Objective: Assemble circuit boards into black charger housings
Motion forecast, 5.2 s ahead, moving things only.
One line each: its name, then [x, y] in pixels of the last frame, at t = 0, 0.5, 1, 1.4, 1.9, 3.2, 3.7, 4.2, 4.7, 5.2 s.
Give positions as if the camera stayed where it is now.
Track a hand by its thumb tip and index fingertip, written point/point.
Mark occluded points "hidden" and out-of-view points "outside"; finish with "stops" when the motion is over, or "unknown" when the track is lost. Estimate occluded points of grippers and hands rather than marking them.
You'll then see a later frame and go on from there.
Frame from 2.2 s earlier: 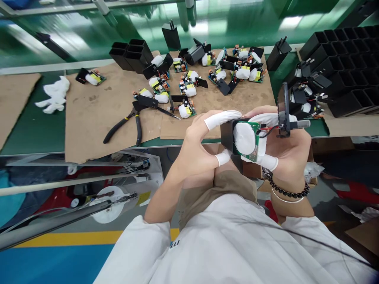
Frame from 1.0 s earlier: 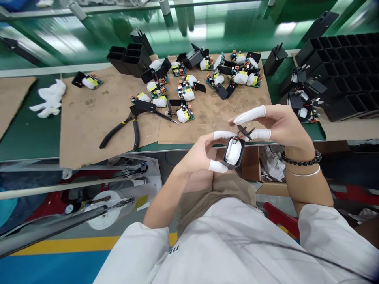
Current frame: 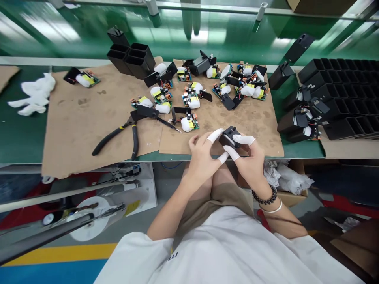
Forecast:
black charger housing: [229, 140] [234, 138] [238, 144] [247, 169] [223, 149] [272, 20] [279, 27] [290, 39] stops
circuit board with black plug cover: [231, 136] [234, 137] [237, 140] [246, 165] [215, 133] hidden hidden hidden hidden hidden
black charger housing: [136, 63] [136, 63] [136, 63] [136, 63] [136, 63] [136, 63] [136, 63] [184, 99] [220, 126] [224, 130]
left hand: [222, 153]/[221, 131] [195, 160]/[190, 147] [233, 151]/[230, 130] [242, 180]/[238, 150] [207, 144]/[228, 142] [223, 154]/[228, 145] [151, 82]/[150, 76] unknown
right hand: [226, 147]/[230, 141] [232, 147]/[234, 138] [239, 148]/[241, 130] [243, 152]/[247, 150] [246, 137]/[240, 137] [268, 34]/[280, 30] unknown

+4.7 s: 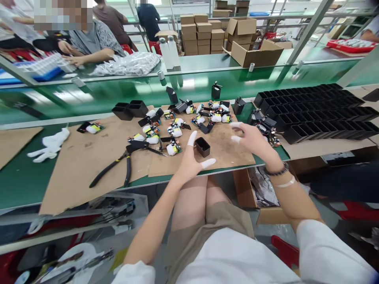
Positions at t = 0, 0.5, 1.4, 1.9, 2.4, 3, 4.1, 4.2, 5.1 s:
black charger housing: [203, 147] [207, 150] [209, 151] [209, 151] [206, 158] [206, 163] [210, 174] stops
circuit board with black plug cover: [217, 118] [216, 116] [224, 122] [240, 103] [222, 153] [225, 151] [210, 178] [210, 177] [207, 179]
circuit board with black plug cover: [226, 118] [224, 123] [221, 131] [230, 129] stops
left hand: [209, 156]/[195, 131] [211, 158]/[203, 138] [212, 159]/[204, 140] [212, 160]/[205, 141] [208, 168]/[201, 147] [206, 176]/[196, 150] [205, 181]/[204, 158] [204, 181]/[205, 159] [202, 181]/[203, 161]
right hand: [233, 136]/[228, 125] [217, 116]/[211, 116] [221, 124]/[226, 127] [239, 114]/[241, 107] [224, 157]/[225, 150] [222, 164]/[220, 142] [206, 192]/[206, 165] [206, 191]/[207, 167] [204, 191]/[203, 164]

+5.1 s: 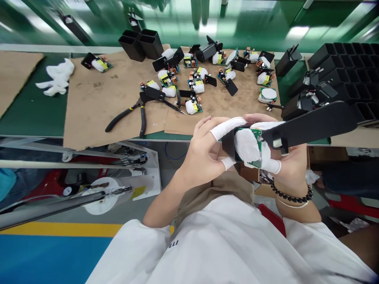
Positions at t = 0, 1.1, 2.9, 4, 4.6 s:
black charger housing: [231, 143] [241, 145] [236, 110] [238, 119] [237, 119]
circuit board with black plug cover: [249, 146] [241, 144] [241, 114] [236, 123] [235, 124]
left hand: [232, 148]/[242, 124] [237, 167]/[242, 135] [201, 137]/[198, 122] [234, 114]/[233, 110] [231, 114]/[233, 113]
right hand: [240, 160]/[252, 125] [255, 132]/[252, 122] [232, 132]/[233, 120] [229, 133]/[233, 116] [228, 133]/[234, 115]

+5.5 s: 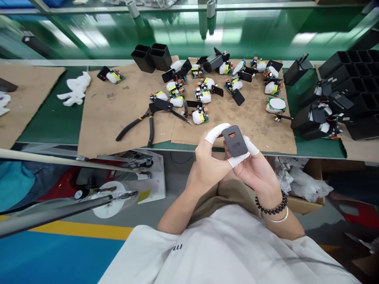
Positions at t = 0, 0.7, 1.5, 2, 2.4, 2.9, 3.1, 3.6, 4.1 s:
black charger housing: [235, 141] [235, 147] [222, 144] [222, 129] outside [214, 19] stops
circuit board with black plug cover: hidden [261, 151] [233, 143] [226, 132] hidden hidden hidden hidden hidden
black charger housing: [160, 57] [160, 57] [160, 57] [160, 57] [160, 57] [160, 57] [160, 57] [167, 64] [223, 129]
circuit board with black plug cover: [235, 85] [235, 85] [235, 85] [235, 85] [235, 85] [235, 85] [235, 85] [235, 85] [237, 96]
left hand: [247, 151]/[227, 125] [239, 150]/[226, 134] [216, 134]/[227, 140] [213, 122]/[225, 131] [219, 129]/[229, 123] [173, 84]/[177, 78] [145, 62]/[116, 36] [176, 76]/[156, 50] [230, 137]/[223, 114]
right hand: [239, 135]/[230, 137] [254, 131]/[249, 144] [244, 147]/[241, 126] [221, 154]/[206, 120] [257, 39]/[248, 31] unknown

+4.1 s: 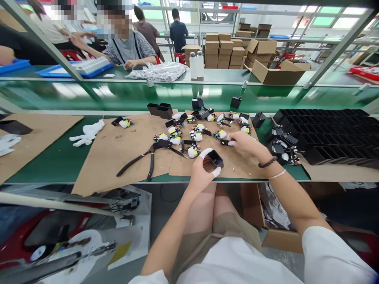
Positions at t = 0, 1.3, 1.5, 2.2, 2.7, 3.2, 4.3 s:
black charger housing: [213, 161] [217, 159] [217, 159] [223, 168] [227, 172] [225, 171] [224, 178]
circuit board with black plug cover: [221, 136] [221, 139] [229, 135] [235, 171] [240, 174] [237, 174] [235, 182]
left hand: [219, 167]/[212, 149] [219, 169]/[214, 149] [217, 170]/[216, 149] [229, 179]/[227, 154] [231, 182]/[233, 156] [227, 183]/[232, 157] [231, 187]/[231, 163]
right hand: [234, 143]/[230, 146] [221, 143]/[220, 141] [225, 140]/[222, 139] [230, 188]/[233, 165] [234, 189]/[241, 165] [233, 188]/[238, 164] [238, 187]/[238, 177]

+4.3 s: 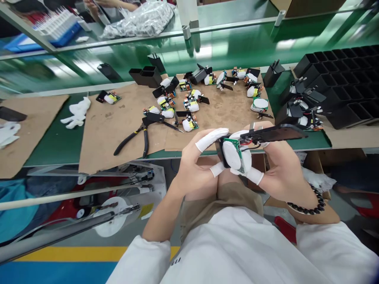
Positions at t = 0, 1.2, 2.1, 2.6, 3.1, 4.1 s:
right hand: [237, 161]/[235, 150] [230, 168]/[234, 152] [232, 168]/[234, 143] stops

